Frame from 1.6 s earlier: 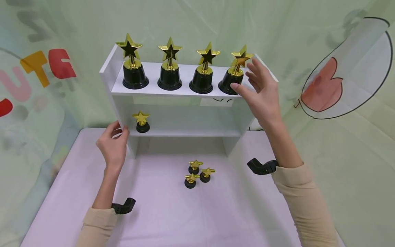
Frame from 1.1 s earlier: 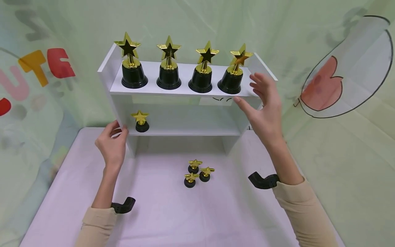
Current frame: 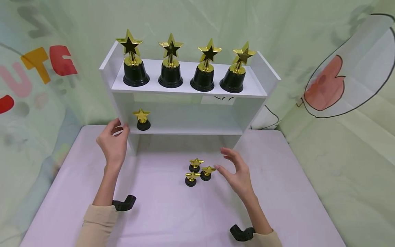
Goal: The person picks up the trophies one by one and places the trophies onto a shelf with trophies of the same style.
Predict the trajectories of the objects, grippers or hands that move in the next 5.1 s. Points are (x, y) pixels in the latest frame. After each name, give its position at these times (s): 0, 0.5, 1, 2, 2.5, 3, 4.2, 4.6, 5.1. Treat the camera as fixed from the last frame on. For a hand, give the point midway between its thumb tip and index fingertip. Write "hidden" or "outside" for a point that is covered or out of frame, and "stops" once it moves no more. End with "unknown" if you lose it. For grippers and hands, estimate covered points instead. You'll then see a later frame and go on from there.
small gold star trophy: (207, 174) (207, 174) (207, 173) (207, 174) (209, 174) (209, 170) (192, 148) (181, 135) (169, 123)
right hand: (228, 158) (222, 167) (218, 171) (217, 171) (220, 171) (220, 168) (204, 144) (193, 131) (179, 118)

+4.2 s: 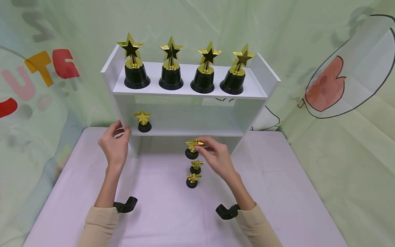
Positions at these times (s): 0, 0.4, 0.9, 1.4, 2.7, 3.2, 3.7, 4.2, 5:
small gold star trophy: (193, 150) (182, 136) (170, 124) (166, 122) stops
right hand: (204, 146) (193, 133) (180, 119) (176, 117) (206, 143) (209, 156) (206, 161) stops

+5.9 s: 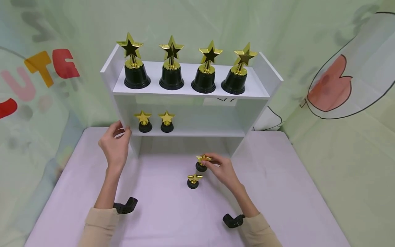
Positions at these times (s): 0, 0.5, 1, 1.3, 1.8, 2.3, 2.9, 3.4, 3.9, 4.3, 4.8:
small gold star trophy: (202, 163) (201, 156) (198, 142) (197, 136) (193, 125) (192, 123) stops
right hand: (211, 161) (211, 153) (208, 139) (206, 133) (203, 121) (201, 118) (203, 116) (214, 123) (210, 159) (201, 180) (203, 177)

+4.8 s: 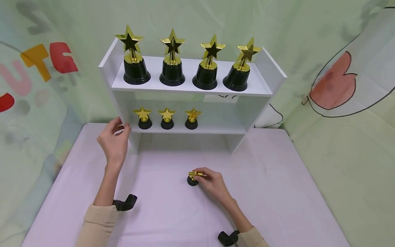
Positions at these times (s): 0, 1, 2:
small gold star trophy: (194, 178) (212, 157) (216, 118)
right hand: (203, 175) (222, 153) (228, 113)

